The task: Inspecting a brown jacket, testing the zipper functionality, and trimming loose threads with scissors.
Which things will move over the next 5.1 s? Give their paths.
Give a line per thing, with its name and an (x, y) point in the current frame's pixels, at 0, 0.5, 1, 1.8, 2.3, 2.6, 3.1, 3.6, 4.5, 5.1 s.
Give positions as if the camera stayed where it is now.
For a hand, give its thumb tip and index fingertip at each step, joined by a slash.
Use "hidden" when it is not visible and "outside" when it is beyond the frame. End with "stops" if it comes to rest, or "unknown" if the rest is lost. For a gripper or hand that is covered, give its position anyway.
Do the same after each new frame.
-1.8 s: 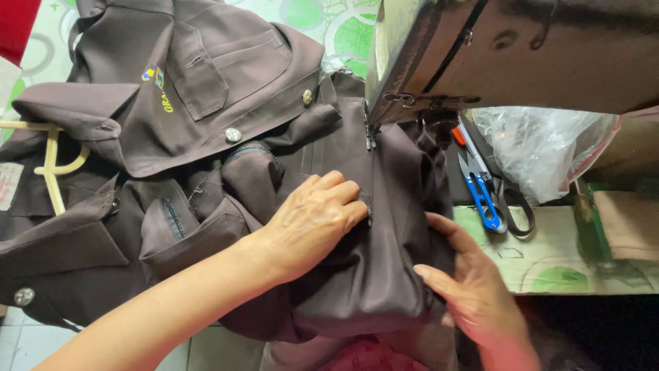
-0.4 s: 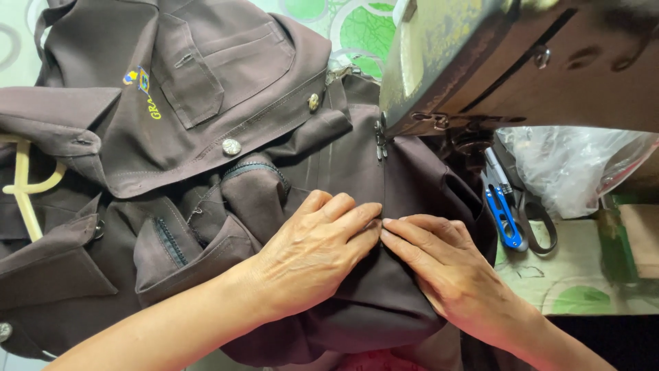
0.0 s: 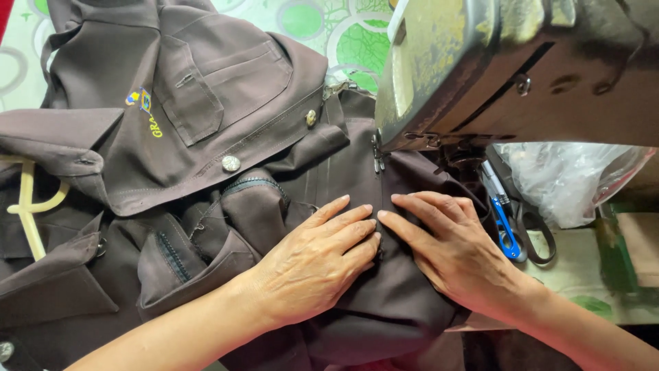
brown uniform jacket: (252, 206) (257, 205) (258, 205) (259, 195) (258, 187) (257, 186) (254, 185) (254, 184) (254, 181) (252, 165)
left hand: (371, 258)/(379, 237) (375, 257)/(384, 240) (377, 251)/(387, 234) (377, 232)/(386, 214) (372, 223)/(386, 205) (372, 227)/(381, 210) (368, 224)/(379, 206) (367, 226)/(379, 209) (365, 221)/(376, 202) (363, 200)/(376, 181)
right hand: (406, 247)/(384, 216) (411, 254)/(388, 224) (415, 248)/(390, 219) (419, 223)/(389, 197) (425, 222)/(393, 207) (420, 224)/(394, 210) (408, 202)/(385, 192) (403, 224)/(395, 214) (405, 226)/(384, 201) (409, 209)/(384, 179)

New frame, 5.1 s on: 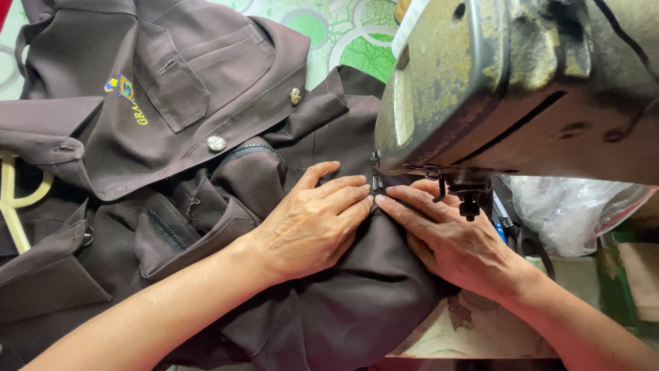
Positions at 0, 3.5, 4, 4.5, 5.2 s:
brown uniform jacket: (247, 177) (237, 184) (240, 212) (250, 262) (253, 256)
blue thread snips: (499, 231) (499, 231) (499, 231) (499, 231) (539, 233)
left hand: (360, 219)/(374, 199) (356, 212)/(357, 211) (356, 264)/(355, 265) (387, 333)/(357, 343) (366, 338)/(375, 328)

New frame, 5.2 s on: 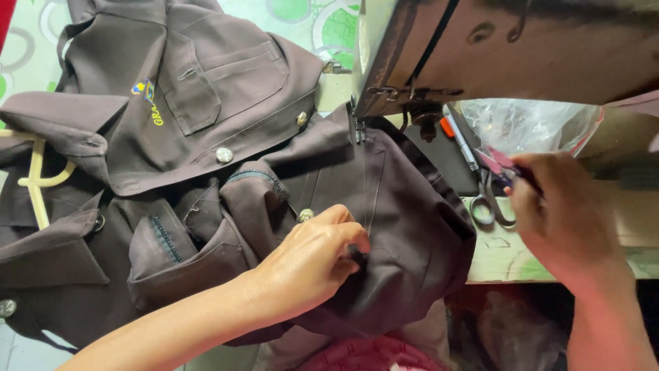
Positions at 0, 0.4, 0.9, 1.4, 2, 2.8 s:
brown uniform jacket: (250, 196) (249, 193) (248, 193) (247, 192) (248, 189) (245, 179)
blue thread snips: (507, 171) (400, 235) (387, 241) (383, 242) hidden hidden
left hand: (354, 264)/(361, 254) (366, 236)/(364, 230) (356, 220)/(356, 223) (355, 216)/(355, 220) (360, 220)/(371, 174) (362, 188)/(331, 129)
right hand: (522, 187)/(510, 169) (402, 251)/(397, 231) (378, 249)/(393, 245) (375, 245)/(391, 247) (489, 193)/(486, 163) (407, 150)/(382, 120)

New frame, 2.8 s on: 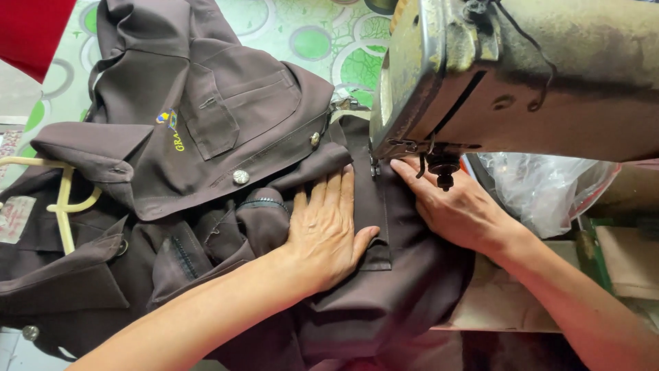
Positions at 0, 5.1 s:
brown uniform jacket: (261, 214) (267, 201)
left hand: (376, 229)/(347, 169) (368, 209)/(380, 193)

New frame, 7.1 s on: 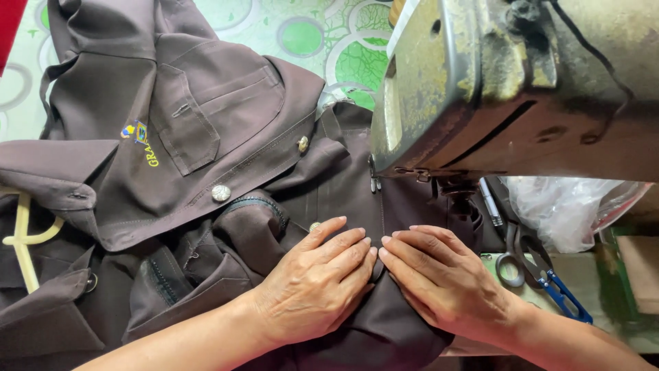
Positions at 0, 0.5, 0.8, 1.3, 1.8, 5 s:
brown uniform jacket: (247, 220) (247, 210) (246, 202) (246, 186) (248, 176) (229, 187)
left hand: (371, 275)/(377, 253) (372, 257)/(375, 234) (369, 246)/(372, 226) (369, 226)/(370, 203) (371, 208)/(370, 184) (352, 195)/(346, 202)
right hand: (394, 277)/(382, 253) (393, 262)/(379, 237) (394, 249)/(381, 225) (399, 226)/(381, 201) (403, 207)/(382, 187) unknown

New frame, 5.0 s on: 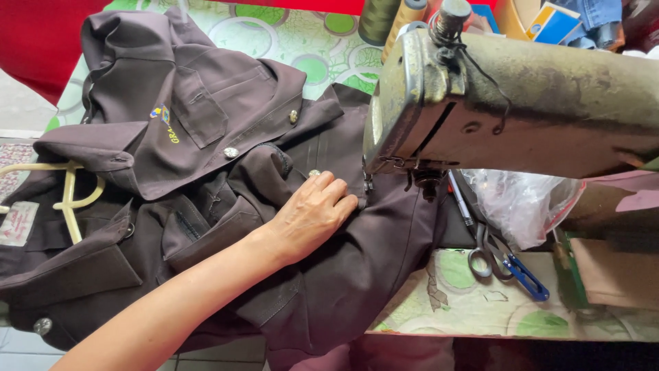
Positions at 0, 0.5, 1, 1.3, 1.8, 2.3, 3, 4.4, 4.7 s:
brown uniform jacket: (247, 185) (227, 212) (209, 237) (197, 244) (177, 262) (197, 245) (185, 251) (186, 259) (181, 260)
blue thread snips: (523, 276) (523, 276) (523, 276) (523, 276) (528, 261) (404, 286) (313, 297) (324, 312) (375, 280)
left hand: (349, 197)/(344, 204) (293, 275)/(292, 282) (323, 287)/(324, 235) (316, 311)/(296, 231) (279, 341)/(259, 349) (314, 297)/(299, 301) (289, 288)/(283, 293) (278, 318)/(275, 327) outside/(289, 349)

